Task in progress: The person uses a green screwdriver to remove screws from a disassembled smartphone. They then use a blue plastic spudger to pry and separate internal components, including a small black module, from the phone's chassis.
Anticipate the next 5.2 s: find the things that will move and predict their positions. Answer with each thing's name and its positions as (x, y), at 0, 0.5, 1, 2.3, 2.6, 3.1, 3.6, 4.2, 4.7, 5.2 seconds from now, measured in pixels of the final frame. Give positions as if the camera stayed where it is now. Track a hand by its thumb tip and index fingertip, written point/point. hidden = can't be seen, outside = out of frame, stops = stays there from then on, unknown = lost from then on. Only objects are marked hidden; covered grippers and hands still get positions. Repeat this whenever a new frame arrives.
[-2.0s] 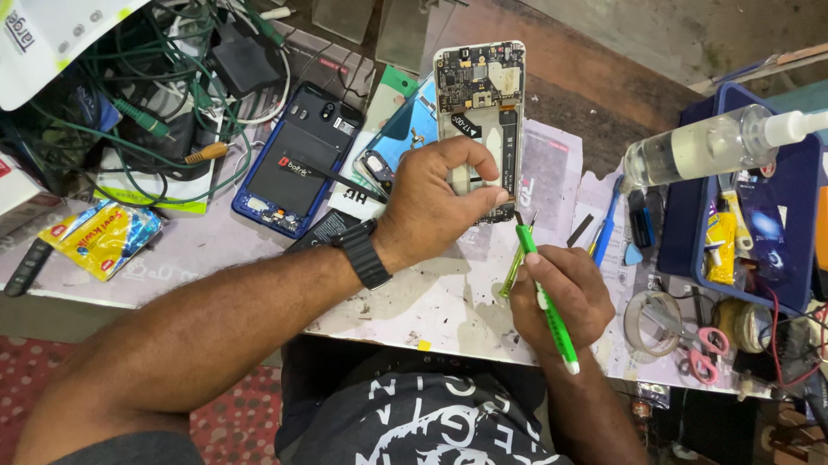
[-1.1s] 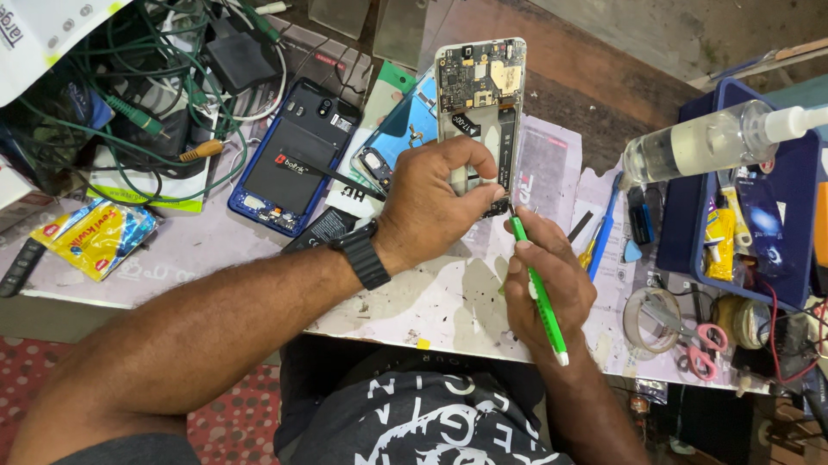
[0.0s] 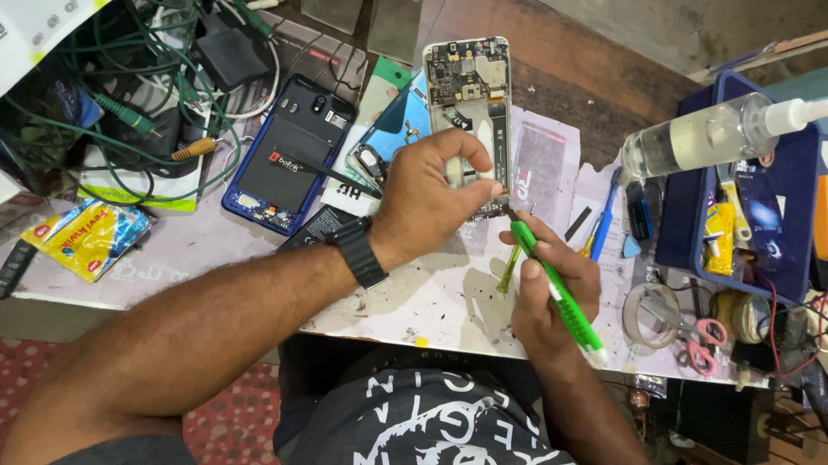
white opened smartphone chassis: (470, 120) (467, 123) (466, 124) (472, 121) (491, 137) (505, 153) (505, 154) (508, 152) (507, 147) (502, 146)
green utility knife: (556, 291) (555, 291) (552, 289) (550, 311) (576, 312) (561, 279) (557, 282) (587, 298) (597, 320) (571, 317)
left hand: (499, 186)/(484, 172) (499, 184)/(481, 169) (499, 184)/(482, 170) (502, 190)/(484, 172) (510, 207)/(496, 188) (507, 225)/(494, 206) (504, 227)/(491, 208) (504, 227)/(494, 208) (501, 223)/(491, 203) (502, 219)/(493, 201)
right hand: (533, 262)/(546, 246) (531, 272)/(546, 254) (525, 270)/(539, 253) (526, 289)/(550, 274) (557, 283)/(581, 271) (524, 253)/(558, 240) (520, 258)/(553, 243) (576, 290)/(592, 250) (563, 286)/(584, 271) (539, 279)/(561, 266)

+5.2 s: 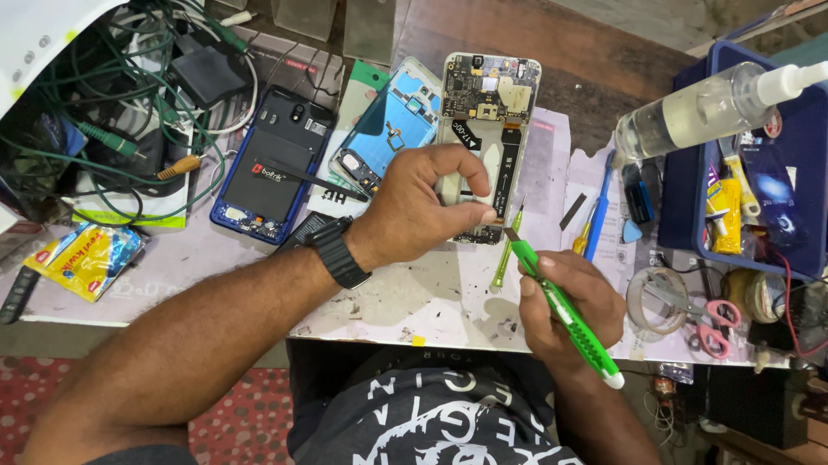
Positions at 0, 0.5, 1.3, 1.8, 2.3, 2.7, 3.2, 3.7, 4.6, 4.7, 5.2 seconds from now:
white opened smartphone chassis: (485, 141) (476, 136) (480, 144) (481, 145) (477, 139) (467, 133) (463, 134) stops
green utility knife: (565, 311) (556, 300) (569, 294) (575, 289) (562, 305) (528, 303) (523, 297) (515, 294) (550, 289) (529, 294) (537, 298)
left hand: (491, 215)/(480, 197) (489, 206)/(478, 192) (485, 212)/(475, 195) (484, 215)/(476, 198) (489, 208)/(479, 192) (488, 201)/(473, 186) (485, 198)/(472, 186) (484, 197)/(471, 186) (487, 197)/(472, 185) (488, 196)/(474, 186) (493, 194)/(473, 187)
right hand: (533, 273)/(552, 261) (524, 267)/(540, 249) (523, 266)/(534, 253) (531, 263)/(544, 247) (521, 268)/(540, 255) (503, 261)/(518, 254) (501, 253)/(515, 246) (500, 246)/(509, 241) (519, 242)/(534, 238) (508, 247)/(520, 239) (513, 250)/(529, 249)

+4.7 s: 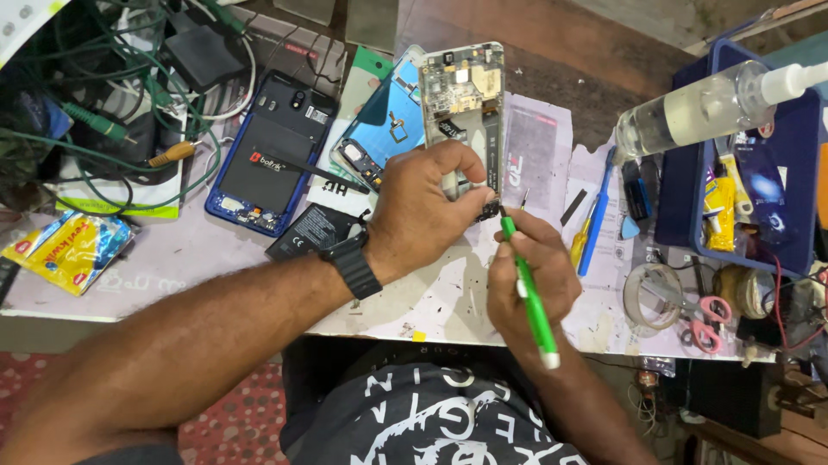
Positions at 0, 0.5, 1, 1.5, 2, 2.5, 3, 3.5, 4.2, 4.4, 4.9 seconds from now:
white opened smartphone chassis: (464, 125) (461, 126) (464, 129) (472, 130) (478, 137) (480, 136) (479, 136) (474, 138) stops
green utility knife: (529, 289) (538, 294) (544, 291) (540, 292) (553, 282) (569, 273) (580, 263) (586, 242) (585, 292) (539, 296) (513, 275)
right hand: (508, 243)/(521, 235) (513, 246)/(531, 244) (517, 244)/(537, 242) (511, 245)/(529, 240) (516, 244)/(529, 235) (526, 237)/(539, 235) (536, 243)/(547, 233) (549, 230)/(556, 220) (556, 284)/(575, 240) (483, 266)/(522, 262) (468, 239)/(501, 247)

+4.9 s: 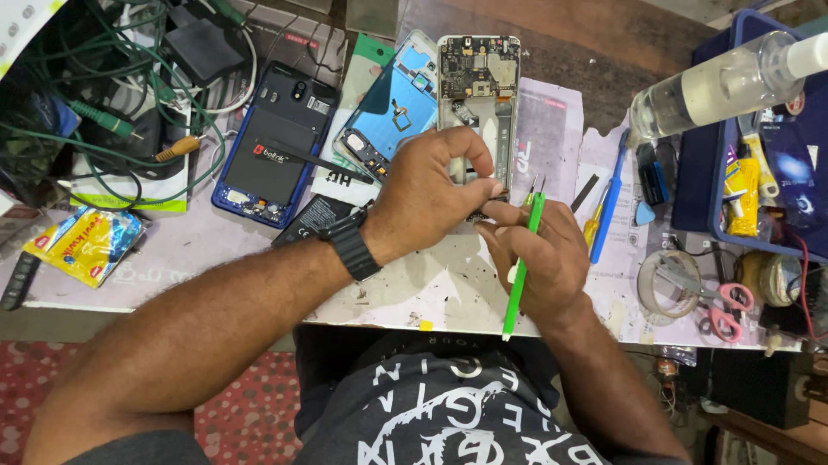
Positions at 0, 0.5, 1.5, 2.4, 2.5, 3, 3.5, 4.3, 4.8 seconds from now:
white opened smartphone chassis: (477, 123) (475, 123) (473, 152) (491, 164) (498, 166) stops
green utility knife: (523, 264) (529, 275) (580, 301) (574, 290) (571, 287) (551, 277) (628, 270) (614, 240) (614, 240)
small black circuit board: (484, 217) (487, 213) (539, 231) (534, 222) (540, 216) (516, 203) (500, 178) (504, 158) (503, 174)
left hand: (496, 184)/(481, 177) (498, 185)/(481, 177) (472, 193)/(480, 125) (486, 192)/(483, 128) (512, 176)/(500, 160) (506, 213)/(503, 205) (496, 190)/(498, 175) (492, 165)/(498, 149) (488, 177)/(496, 161)
right hand: (477, 227)/(510, 234) (485, 225)/(515, 241) (527, 254)/(576, 269) (523, 253)/(571, 261) (525, 251)/(569, 259) (506, 253)/(544, 253) (622, 263)/(620, 247) (504, 251)/(510, 234) (502, 220)/(549, 179)

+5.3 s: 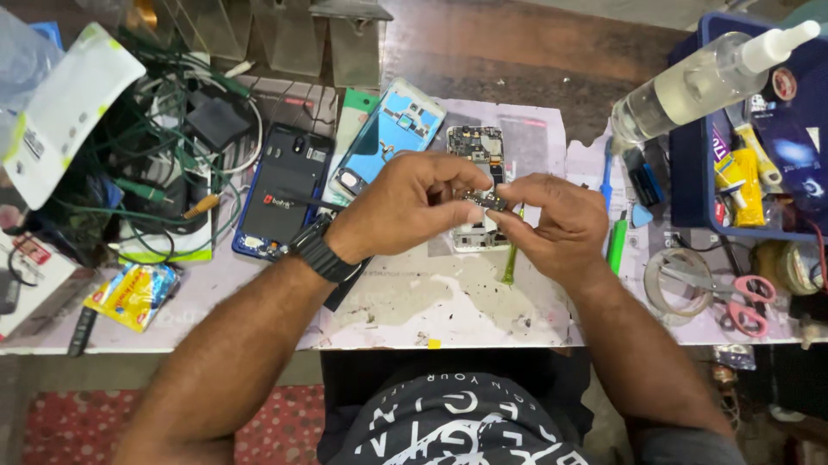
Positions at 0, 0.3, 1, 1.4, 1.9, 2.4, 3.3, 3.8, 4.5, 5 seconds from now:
small black circuit board: (486, 200) (485, 199) (489, 205) (491, 206) (492, 197) (442, 148) (319, 27) hidden hidden hidden
slim yellow-green screwdriver: (511, 258) (511, 258) (511, 258) (511, 258) (511, 258) (511, 258) (511, 258) (511, 258) (537, 230) (557, 237)
left hand: (475, 217)/(484, 188) (476, 218)/(491, 187) (474, 224)/(492, 194) (480, 215)/(491, 198) (479, 203)/(489, 187) (452, 144)/(448, 158) (315, 45)/(350, 58) (448, 145)/(438, 140) (471, 212)/(469, 197) (471, 231)/(462, 224)
right hand: (494, 216)/(508, 194) (495, 214)/(510, 188) (499, 217)/(512, 191) (500, 213)/(507, 200) (506, 203)/(509, 191) (487, 235)/(497, 244) (397, 200)/(398, 199) (513, 185)/(509, 179) (537, 250)/(545, 238) (532, 225)/(530, 216)

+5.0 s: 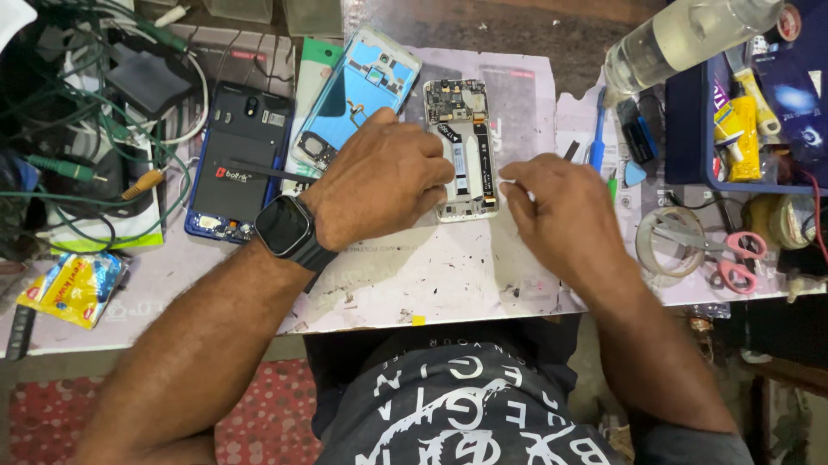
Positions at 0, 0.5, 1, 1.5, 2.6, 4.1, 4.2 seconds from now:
slim yellow-green screwdriver: (535, 200) (552, 207) stops
clear spray bottle: (686, 35) (686, 35) (686, 35) (686, 35) (673, 26) (569, 125) (569, 125)
left hand: (442, 196)/(431, 190) (435, 165)/(438, 149) (427, 140)/(428, 130) (417, 122)/(416, 114) (392, 82)/(384, 76) (395, 79)/(395, 70) (394, 79)/(393, 71)
right hand: (508, 187)/(506, 177) (575, 190)/(588, 182) (605, 218)/(618, 197) (541, 196)/(574, 161) (669, 35)/outside (581, 235)/(592, 227) (589, 236)/(599, 227)

